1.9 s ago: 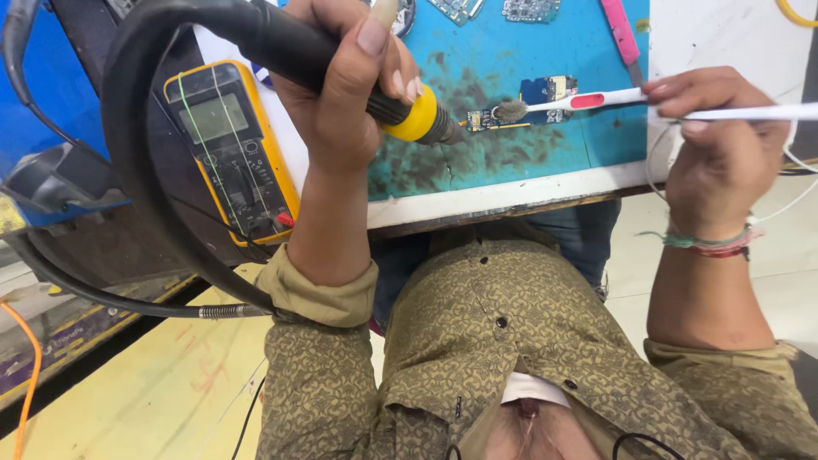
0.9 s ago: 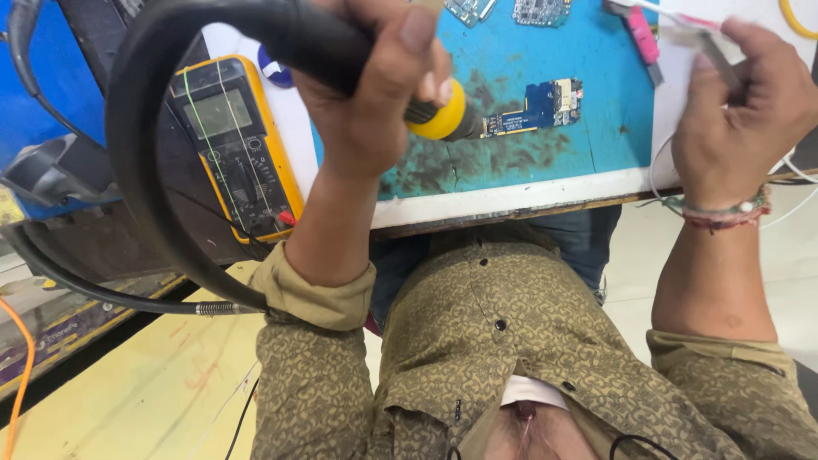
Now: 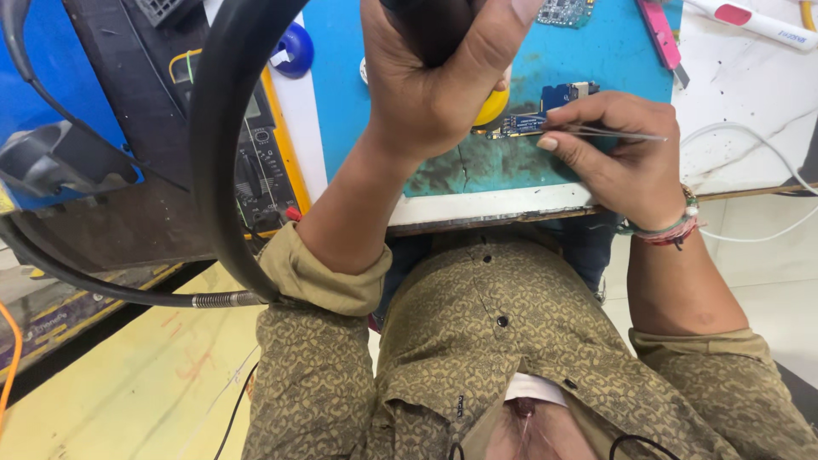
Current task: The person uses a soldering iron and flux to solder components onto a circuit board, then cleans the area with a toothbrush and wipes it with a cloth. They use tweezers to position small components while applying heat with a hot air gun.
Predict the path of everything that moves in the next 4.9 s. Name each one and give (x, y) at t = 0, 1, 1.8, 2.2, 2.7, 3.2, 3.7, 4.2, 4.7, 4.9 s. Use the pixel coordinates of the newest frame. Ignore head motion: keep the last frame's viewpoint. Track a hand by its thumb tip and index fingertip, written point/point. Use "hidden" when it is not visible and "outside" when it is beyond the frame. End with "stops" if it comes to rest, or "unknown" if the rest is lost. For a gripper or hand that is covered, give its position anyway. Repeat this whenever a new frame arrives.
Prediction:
black and yellow hot air gun: (447, 45) (444, 49) (443, 53) (440, 48) (448, 51) (457, 58) stops
left hand: (520, 7)/(525, 24) (510, 13)/(515, 34) (510, 17)/(519, 31) (510, 19)/(512, 34) (518, 19)/(520, 33) (527, 16)/(517, 49) (528, 17)/(513, 45) (522, 15)/(509, 44) (518, 19)/(502, 24) (521, 18)/(510, 31)
right hand: (546, 140)/(554, 118) (532, 142)/(544, 124) (532, 142)/(543, 124) (531, 139)/(543, 124) stops

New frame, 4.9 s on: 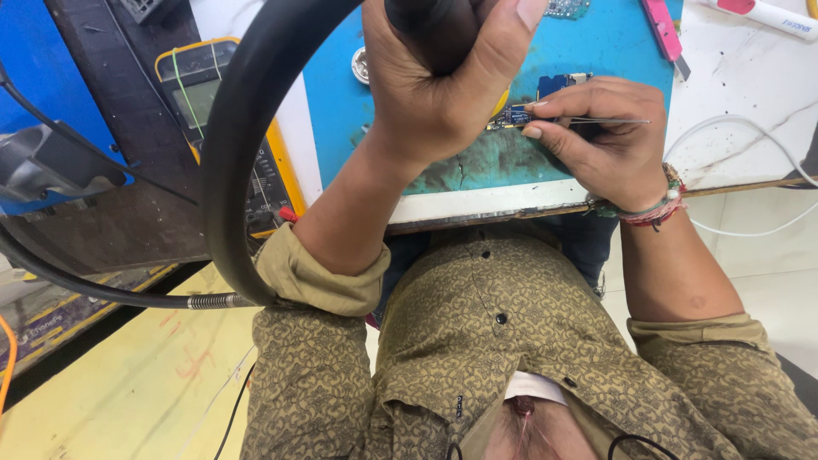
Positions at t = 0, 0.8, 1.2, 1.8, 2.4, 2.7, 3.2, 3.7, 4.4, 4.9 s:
black and yellow hot air gun: (447, 49) (459, 51) (455, 53) (452, 52) (451, 53) (451, 53) (451, 54) (437, 54) (394, 78) (353, 236)
metal tweezers: (582, 120) (584, 119) (583, 121) (581, 120) (582, 120) (581, 120) (582, 121) (583, 120) (608, 93) (611, 79)
left hand: (519, 6)/(508, 20) (541, 8)/(514, 53) (537, 8)/(511, 55) (531, 8)/(512, 39) (532, 7)/(514, 38) (532, 8)/(513, 39) (531, 7)/(514, 43) (514, 10)/(501, 34) (441, 20)/(455, 56) (275, 247)/(297, 238)
right hand: (527, 128)/(542, 115) (529, 128)/(541, 113) (528, 129)/(541, 110) (527, 128)/(541, 115) (528, 128)/(540, 115) (527, 129)/(541, 114) (528, 130)/(540, 115) (530, 129)/(543, 115) (568, 90)/(580, 80) (566, 79)/(579, 67)

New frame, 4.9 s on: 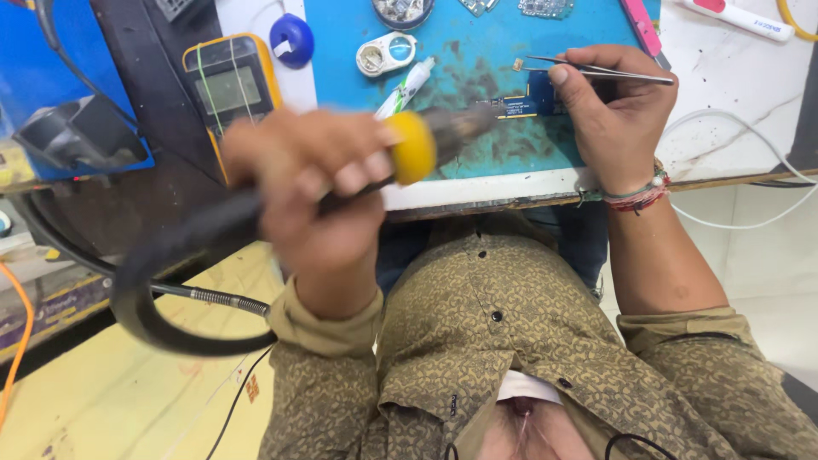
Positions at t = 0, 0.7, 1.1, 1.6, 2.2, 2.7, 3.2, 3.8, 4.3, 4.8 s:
black and yellow hot air gun: (351, 166) (25, 180) (66, 152) (81, 143) stops
metal tweezers: (598, 70) (582, 83) (585, 81) (584, 79) (606, 87) (591, 75) (590, 74) (587, 77) (588, 84) (558, 100)
tiny gold component: (519, 64) (503, 76) (509, 68) (508, 66) (512, 57) stops
white magnifying loupe: (386, 54) (386, 54) (386, 54) (386, 54) (386, 54) (386, 54) (386, 54) (380, 45) (439, 140) (459, 127)
left hand: (282, 178)/(303, 178) (16, 243)/(68, 184) (79, 207)/(131, 173) (156, 235)/(181, 221) (426, 142)/(415, 129) (444, 149)/(442, 136) (435, 142)/(429, 127) (378, 72)/(356, 26) (441, 156)/(420, 123) (458, 150)/(440, 106)
right hand: (557, 71)/(569, 60) (545, 83)/(556, 71) (545, 81)/(555, 69) (546, 77)/(557, 71) (569, 68)/(572, 55) (560, 70)/(570, 51) (553, 71)/(568, 53) (552, 74)/(562, 60) (557, 77)/(566, 60) (535, 98)/(531, 85)

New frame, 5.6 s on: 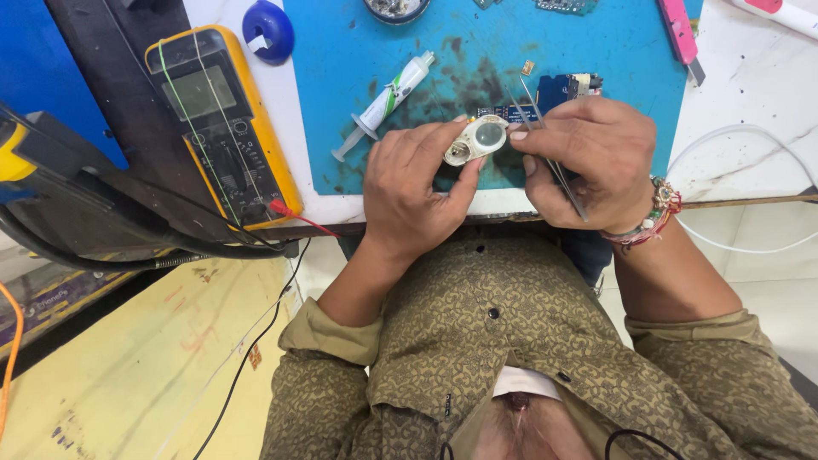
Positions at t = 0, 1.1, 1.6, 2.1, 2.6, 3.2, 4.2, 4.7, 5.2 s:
right hand: (535, 157)/(520, 133) (532, 159)/(518, 136) (534, 158)/(520, 134) (537, 156)/(522, 135) (538, 154)/(523, 134) (537, 157)/(524, 134) (531, 157)/(522, 131) (527, 163)/(521, 129) (522, 172)/(517, 132)

